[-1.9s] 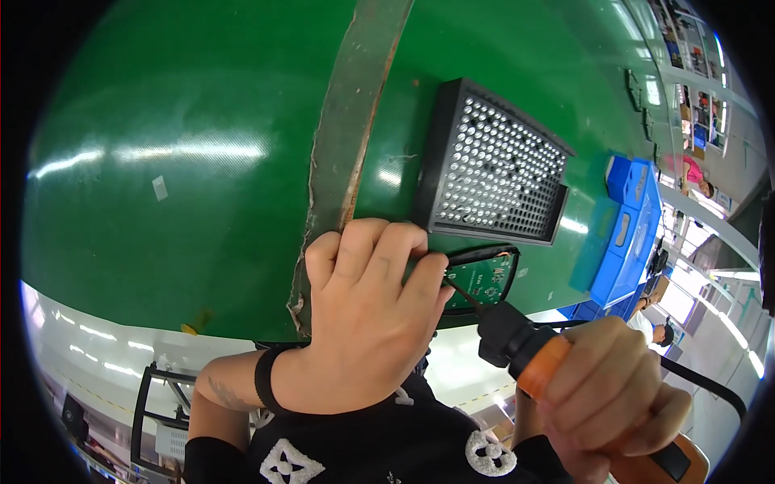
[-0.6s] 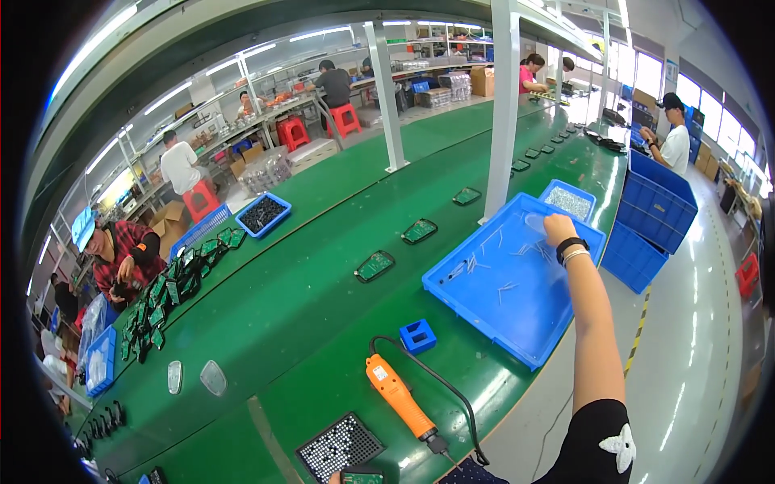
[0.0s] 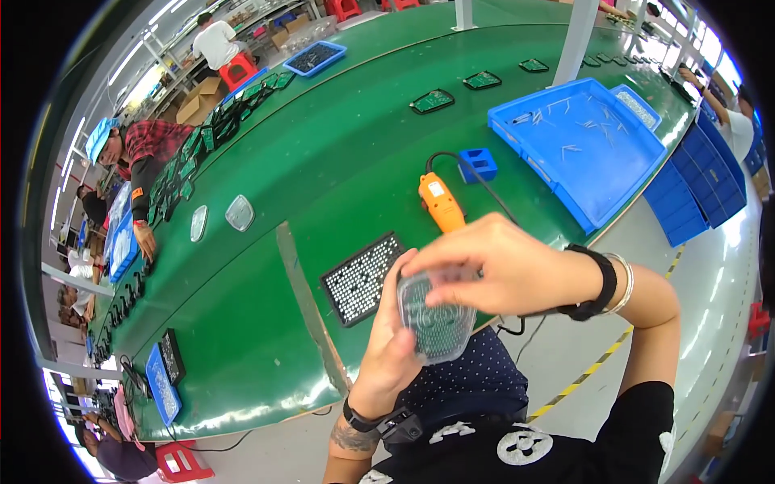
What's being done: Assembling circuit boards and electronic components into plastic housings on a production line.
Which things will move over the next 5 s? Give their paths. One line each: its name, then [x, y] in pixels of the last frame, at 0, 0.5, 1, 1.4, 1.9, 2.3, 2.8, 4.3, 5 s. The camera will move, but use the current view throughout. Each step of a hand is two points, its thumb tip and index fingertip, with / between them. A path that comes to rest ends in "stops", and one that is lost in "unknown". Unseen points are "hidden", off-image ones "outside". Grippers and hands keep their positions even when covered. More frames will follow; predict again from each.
green circuit board in black housing: [431, 312] [440, 337] [450, 330] [443, 343] [290, 108] stops
clear plastic cover: [437, 315] [440, 336] [450, 327] [444, 342] [290, 108] stops
large blue plastic tray: [579, 145] [579, 145] [579, 145] [579, 145] [581, 150] [586, 154] [603, 179] [335, 146] [166, 231]
left hand: [415, 317]/[412, 250] [438, 351]/[425, 303] [439, 362]/[430, 354] [422, 362]/[421, 357] [299, 177]/[305, 191] [297, 172]/[297, 184] [300, 134]/[275, 127] [273, 339]/[254, 306] [298, 377]/[284, 372]
right hand: [441, 314]/[417, 287] [431, 322]/[425, 299] [446, 303]/[442, 287] [545, 269]/[549, 246] [612, 197]/[628, 188] [619, 211]/[631, 192] [655, 257]/[654, 230] [482, 128]/[450, 99] [185, 232]/[186, 202]

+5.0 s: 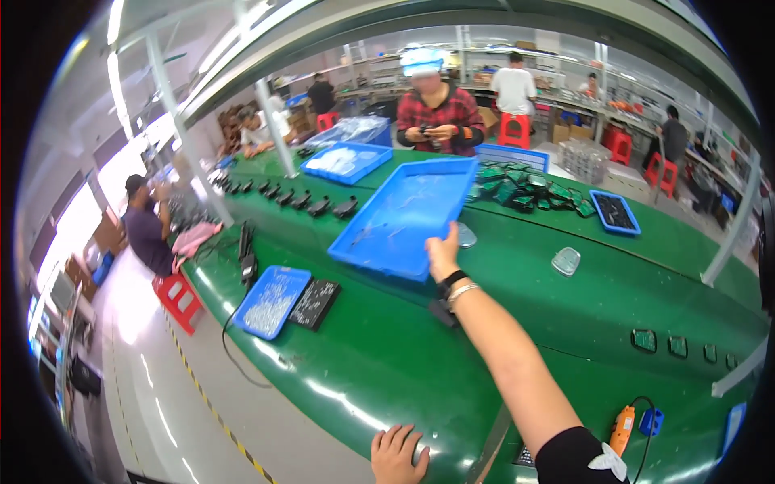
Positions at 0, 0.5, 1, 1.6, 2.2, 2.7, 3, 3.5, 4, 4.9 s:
orange electric screwdriver: [620, 433] [620, 433] [620, 433] [620, 433] [630, 443] [656, 424] [644, 417] [646, 415] [633, 414] outside
large blue plastic tray: [406, 218] [386, 232] [435, 244] stops
green circuit board in black housing: [644, 341] [644, 341] [644, 341] [637, 334] [636, 344] [538, 475] [536, 477] [535, 477] [542, 482] [542, 483]
left hand: [424, 449]/[419, 437] [415, 451]/[411, 437] [422, 451]/[428, 424] [617, 349]/[627, 321] [610, 360]/[619, 346] outside outside outside outside outside
right hand: [425, 242]/[445, 221] [394, 254]/[407, 244] [634, 402]/[637, 384] unknown

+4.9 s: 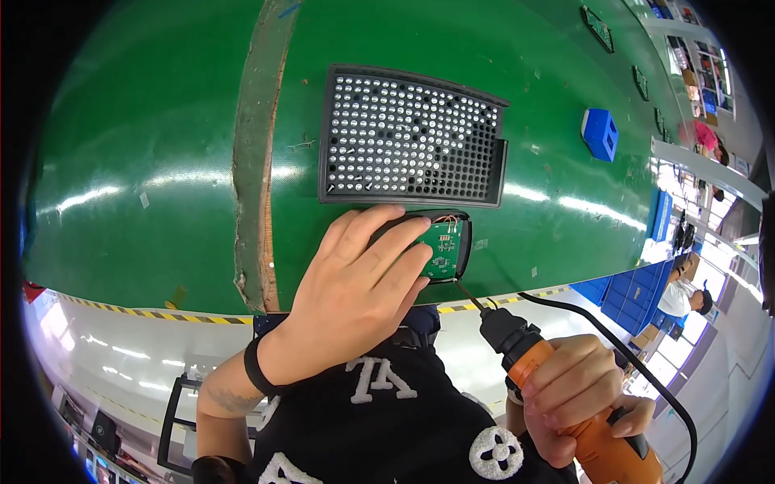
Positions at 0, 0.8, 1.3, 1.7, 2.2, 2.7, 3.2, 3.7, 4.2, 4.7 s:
orange electric screwdriver: [575, 405] [573, 399] [584, 428] [622, 411] [722, 270] [704, 223] [688, 230] [706, 240] [697, 238] [699, 274]
green circuit board in black housing: [430, 247] [436, 244] [441, 242] [434, 273] [434, 266] [427, 259] [416, 285] [405, 260] [393, 263] [392, 261]
right hand: [547, 448]/[620, 422] [549, 441]/[624, 412] [519, 433]/[598, 421] [563, 417]/[626, 371] [697, 233]/[715, 193] [673, 190]/[699, 154] [666, 200]/[682, 164] [668, 199]/[704, 161] [679, 206]/[717, 163] [707, 262]/[742, 214]

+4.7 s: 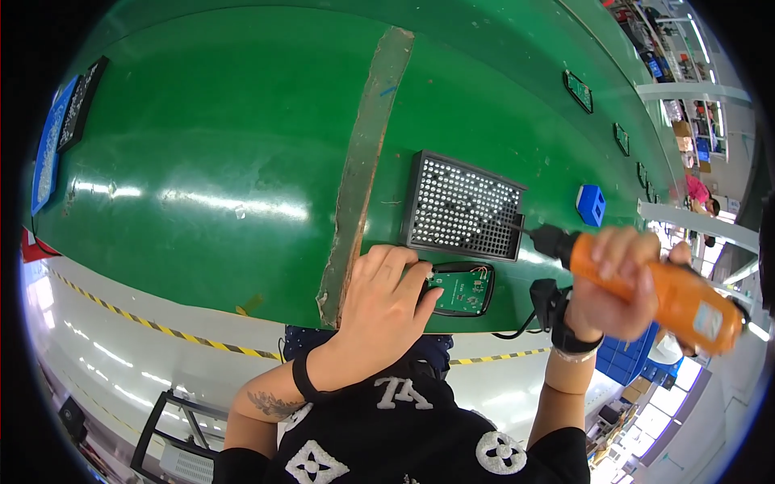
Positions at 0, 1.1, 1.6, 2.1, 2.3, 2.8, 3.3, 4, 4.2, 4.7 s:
orange electric screwdriver: [642, 284] [577, 360] [577, 361] [570, 363] [566, 369] [653, 354] [667, 338] [684, 259] [668, 245] [664, 241]
green circuit board in black housing: [457, 289] [448, 286] [447, 285] [446, 284] [445, 284] [478, 308] [529, 65] outside stops
green circuit board in black housing: [578, 91] [578, 91] [578, 91] [578, 91] [578, 91] [578, 91] [578, 91] [558, 74] [485, 278] [448, 299]
right hand: [647, 278]/[674, 247] [540, 375]/[613, 336] [537, 375]/[611, 337] [534, 375]/[605, 340] [513, 380]/[583, 346] [651, 366]/[672, 322] [659, 331]/[671, 312] [657, 235]/[672, 219] [634, 220]/[654, 203] [622, 226]/[648, 204]

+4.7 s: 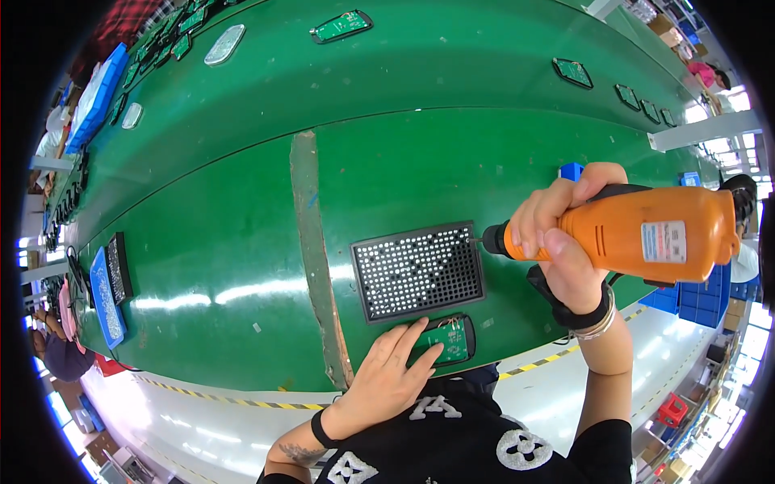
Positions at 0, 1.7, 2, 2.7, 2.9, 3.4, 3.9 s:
orange electric screwdriver: [618, 232] [558, 434] [556, 434] [576, 422] [584, 414] [592, 409] [592, 404]
right hand: [543, 242]/[576, 193] [516, 440]/[554, 423] [516, 439]/[551, 422] [533, 433]/[575, 413] [550, 427]/[596, 398] [558, 418]/[598, 390] [557, 413]/[598, 384]

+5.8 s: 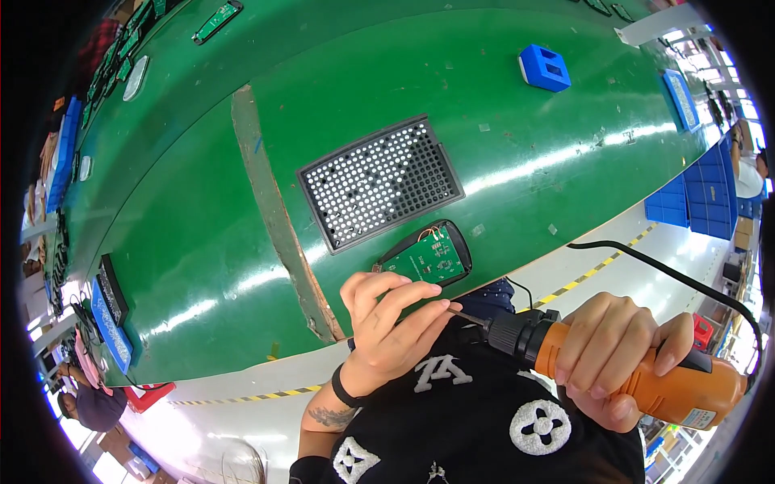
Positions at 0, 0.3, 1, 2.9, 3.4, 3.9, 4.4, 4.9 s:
orange electric screwdriver: hidden [621, 364] [590, 380] [558, 53] [559, 49] [572, 80] [688, 221] [690, 225]
blue tray of clear covers: hidden hidden hidden hidden hidden hidden [137, 142] [145, 158]
left hand: [443, 308]/[444, 302] [444, 312]/[446, 303] [429, 288]/[425, 269] [392, 282]/[375, 261] [394, 280]/[377, 260] [263, 274]/[227, 242] [111, 262]/[120, 260] [128, 267]/[129, 265]

